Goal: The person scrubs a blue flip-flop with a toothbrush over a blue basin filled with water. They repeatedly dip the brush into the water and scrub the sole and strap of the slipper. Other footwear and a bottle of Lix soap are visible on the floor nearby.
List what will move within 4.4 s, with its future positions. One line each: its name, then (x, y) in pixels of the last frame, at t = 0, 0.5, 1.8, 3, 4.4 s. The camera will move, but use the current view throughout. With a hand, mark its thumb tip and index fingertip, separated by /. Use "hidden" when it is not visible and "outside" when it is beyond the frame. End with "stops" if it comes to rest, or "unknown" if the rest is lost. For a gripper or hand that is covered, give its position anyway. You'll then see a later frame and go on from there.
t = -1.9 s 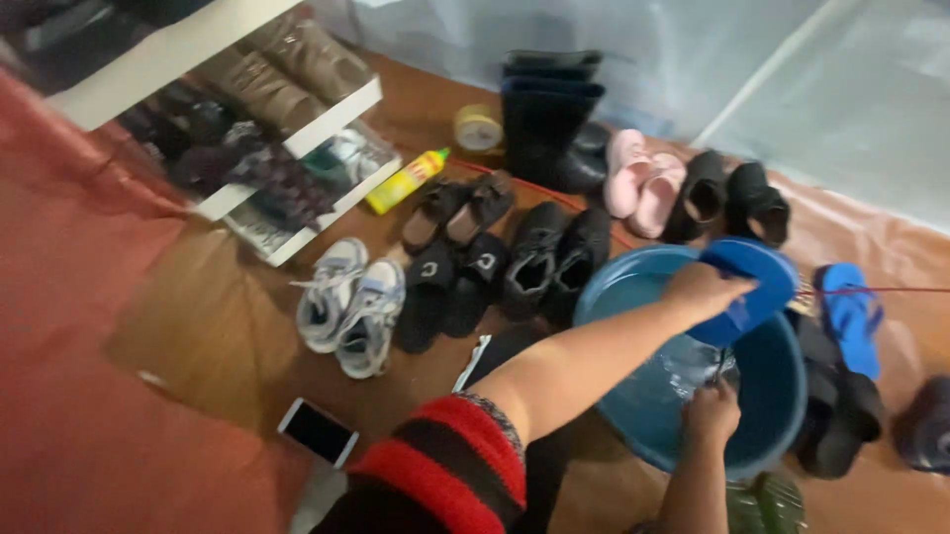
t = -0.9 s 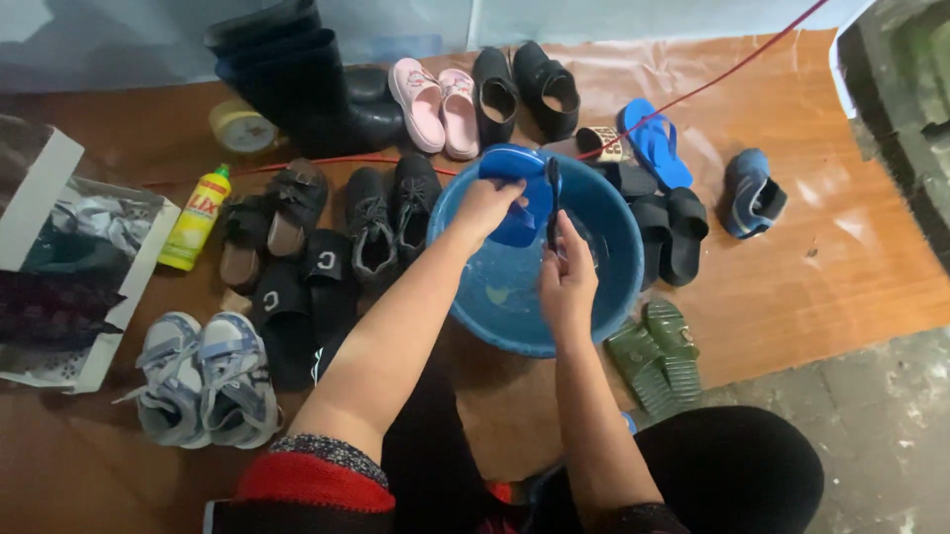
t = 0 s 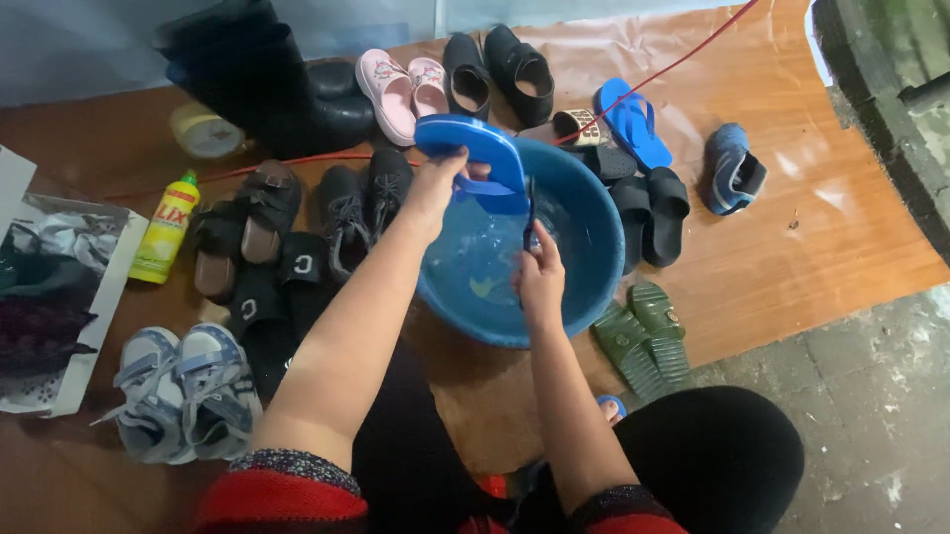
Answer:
black toothbrush: (530, 220) (532, 203) (540, 230) (531, 261) (525, 238)
left hand: (475, 146)/(476, 181) (477, 146)/(478, 182) (462, 145)/(462, 182) (450, 134)/(451, 171) (447, 145)/(454, 176)
right hand: (525, 254)/(532, 225) (526, 249)/(536, 213) (537, 260)/(545, 232) (533, 282)/(528, 260) (534, 265)/(529, 239)

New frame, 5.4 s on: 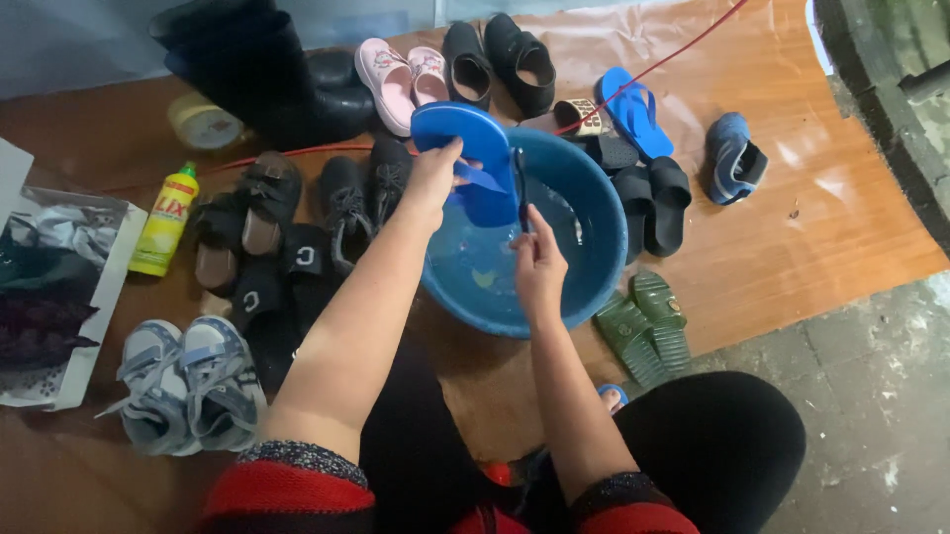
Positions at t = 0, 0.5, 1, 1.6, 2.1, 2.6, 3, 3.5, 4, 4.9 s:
blue flip-flop: (472, 162) (464, 155) (457, 169) (486, 167) (481, 182) (473, 153) (463, 167) (482, 180) (488, 193) (484, 192)
black toothbrush: (522, 196) (518, 268) (535, 234) (538, 187) (538, 181) (530, 240) (528, 202) (552, 152) (547, 154) (555, 202)
left hand: (459, 137)/(465, 168) (448, 131)/(452, 161) (460, 144)/(459, 159) (499, 172)/(498, 177) (483, 162)/(482, 177) (449, 127)/(435, 144) (470, 145)/(457, 151) (482, 152)/(479, 161) (482, 153)/(483, 177) (484, 152)/(474, 177)
right hand: (528, 241)/(530, 209) (532, 284)/(522, 276) (546, 249)/(535, 224) (552, 237)/(546, 207) (549, 232)/(547, 202) (534, 265)/(528, 242) (542, 236)/(542, 214) (581, 152)/(572, 153) (590, 150)/(577, 148) (595, 196)/(575, 193)

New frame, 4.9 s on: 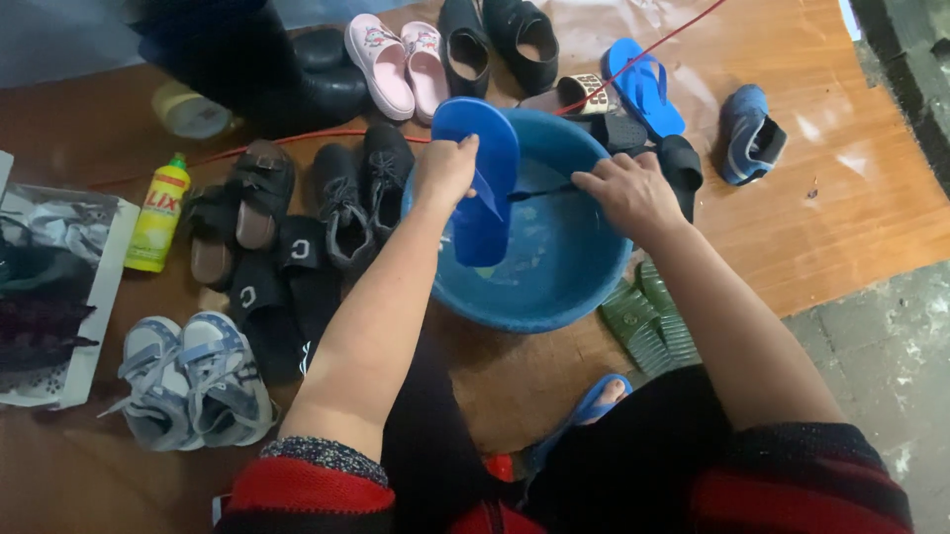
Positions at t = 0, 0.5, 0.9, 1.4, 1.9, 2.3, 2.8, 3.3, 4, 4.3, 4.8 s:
blue flip-flop: (479, 181) (481, 171) (486, 176) (492, 167) (489, 184) (481, 174) (513, 187) (528, 184) (491, 158) (500, 160) (478, 152)
black toothbrush: (555, 190) (544, 197) (546, 149) (553, 182) (559, 147) (570, 147) (535, 144) (579, 108) (554, 122) (567, 129) (558, 196)
left hand: (478, 139)/(469, 165) (473, 130)/(472, 157) (481, 135)/(479, 173) (482, 127)/(487, 162) (483, 137)/(481, 170) (458, 128)/(460, 150) (493, 120)/(499, 152) (544, 164)/(542, 159) (506, 117)/(507, 113) (503, 127)/(509, 136) (485, 110)/(490, 133)
right hand: (597, 182)/(576, 179) (585, 192)/(559, 186) (592, 166)/(572, 154) (580, 185)/(563, 180) (598, 166)/(583, 149) (594, 170)/(592, 148) (540, 167)/(535, 164) (564, 151)/(557, 151) (556, 167)/(541, 156) (595, 153)/(586, 133) (588, 195)/(571, 187)

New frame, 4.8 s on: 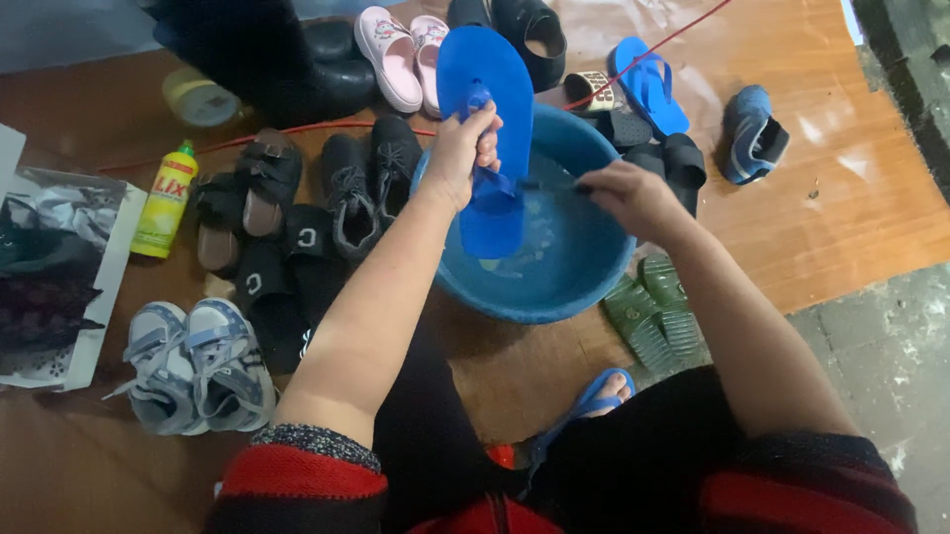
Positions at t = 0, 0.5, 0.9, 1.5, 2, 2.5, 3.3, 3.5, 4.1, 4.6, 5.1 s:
blue flip-flop: (487, 142) (488, 118) (481, 105) (481, 130) (500, 161) (510, 149) (511, 143) (489, 123) (478, 120) (471, 118) (479, 126)
black toothbrush: (564, 188) (556, 211) (556, 223) (535, 279) (595, 139) (567, 183) (594, 124) (562, 191) (560, 177) (546, 219) (563, 234)
left hand: (495, 101)/(499, 123) (490, 86)/(501, 112) (467, 80)/(479, 103) (478, 88)/(490, 122) (507, 106)/(516, 154) (496, 91)/(513, 151) (513, 98)/(519, 154) (472, 84)/(488, 128) (434, 80)/(465, 129) (433, 82)/(449, 106) (433, 78)/(450, 108)
right hand: (594, 188)/(577, 180) (587, 210)/(569, 201) (582, 215)/(568, 211) (562, 274)/(555, 270) (618, 153)/(611, 130) (598, 185)/(588, 169) (619, 143)/(620, 135) (591, 197)/(580, 184) (581, 194)/(573, 184) (570, 225)/(559, 215) (579, 237)/(574, 223)

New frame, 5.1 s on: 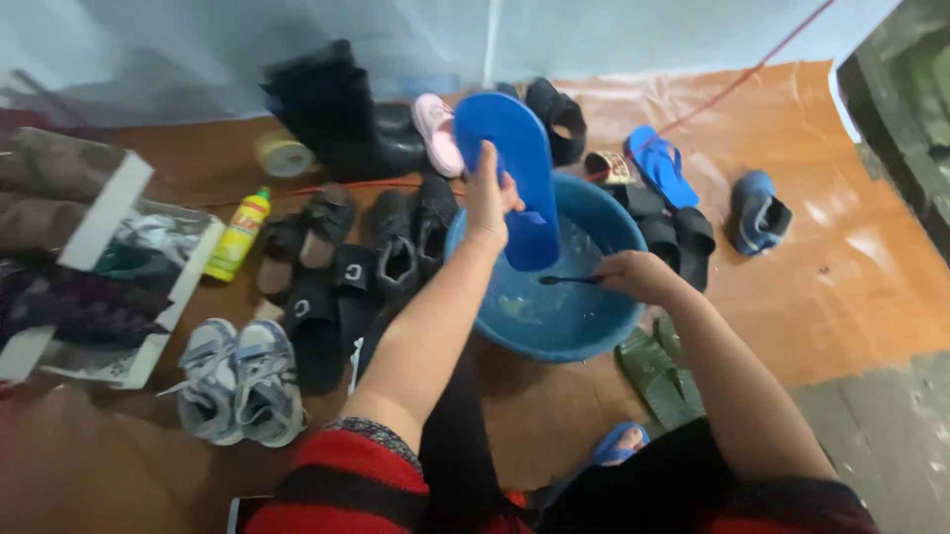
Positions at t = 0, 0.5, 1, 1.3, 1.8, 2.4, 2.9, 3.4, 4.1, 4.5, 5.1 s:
blue flip-flop: (514, 179) (557, 181) (560, 149) (561, 187) (541, 199) (539, 199) (543, 204) (542, 206) (523, 206) stops
black toothbrush: (582, 279) (644, 211) (719, 186) (645, 173) (608, 217) (596, 230) (599, 205) (599, 191) (592, 221) (605, 299) (621, 260)
left hand: (481, 140)/(491, 165) (551, 154)/(564, 176) (546, 123)/(564, 138) (541, 157)/(564, 197) (507, 177)/(547, 211) (514, 185)/(545, 218) (510, 182)/(542, 220) (514, 188)/(545, 228) (495, 194)/(528, 222) (495, 199)/(524, 225) (499, 193)/(531, 223)
right hand: (596, 282)/(593, 270) (659, 233)/(656, 220) (707, 213)/(718, 207) (692, 190)/(680, 175) (634, 213)/(625, 209) (620, 229)/(609, 220) (625, 205)/(618, 199) (625, 195)/(616, 184) (615, 220)/(607, 213) (625, 303)/(623, 302) (626, 243)/(632, 250)

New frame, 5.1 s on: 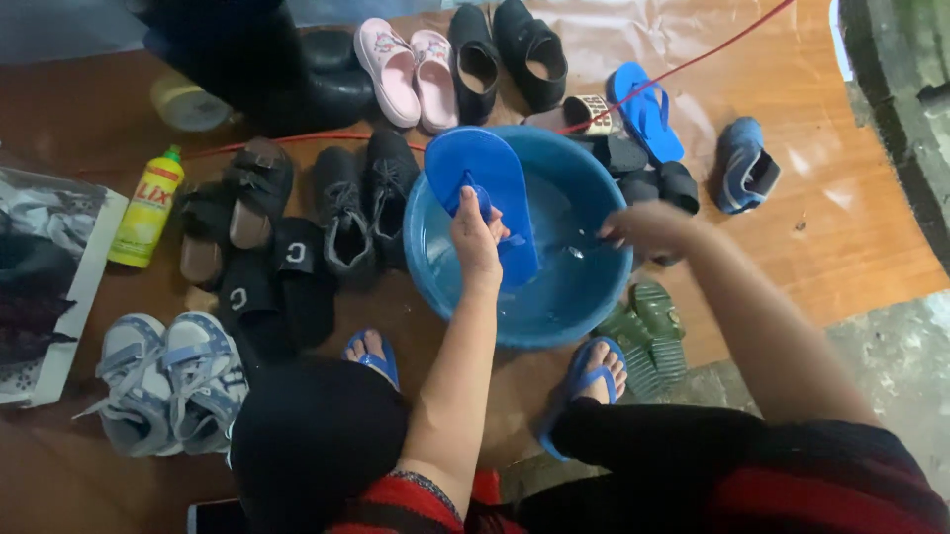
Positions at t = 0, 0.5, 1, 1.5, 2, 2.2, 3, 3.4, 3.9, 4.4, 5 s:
blue flip-flop: (487, 205) (519, 218) (512, 215) (506, 212) (484, 207) (475, 207) (479, 203) (496, 207) (520, 224) stops
black toothbrush: (597, 242) (590, 184) (585, 187) (585, 198) (579, 215) (567, 234) (555, 239) (604, 198) (586, 223) (565, 246) (586, 215)
left hand: (456, 185)/(497, 218) (498, 197)/(525, 235) (486, 191)/(520, 233) (465, 196)/(510, 234) (424, 201)/(478, 230) (411, 204)/(465, 231) (421, 208)/(475, 232) (467, 192)/(512, 213) (514, 196)/(542, 213) (517, 199)/(523, 214) (512, 195)/(519, 207)
right hand: (604, 223)/(609, 230) (628, 194)/(620, 178) (620, 191)/(615, 178) (621, 203)/(613, 186) (614, 216)/(604, 208) (607, 232)/(597, 226) (585, 231)/(574, 227) (635, 204)/(624, 193) (607, 218)/(598, 214) (594, 237)/(579, 232) (608, 210)/(593, 206)

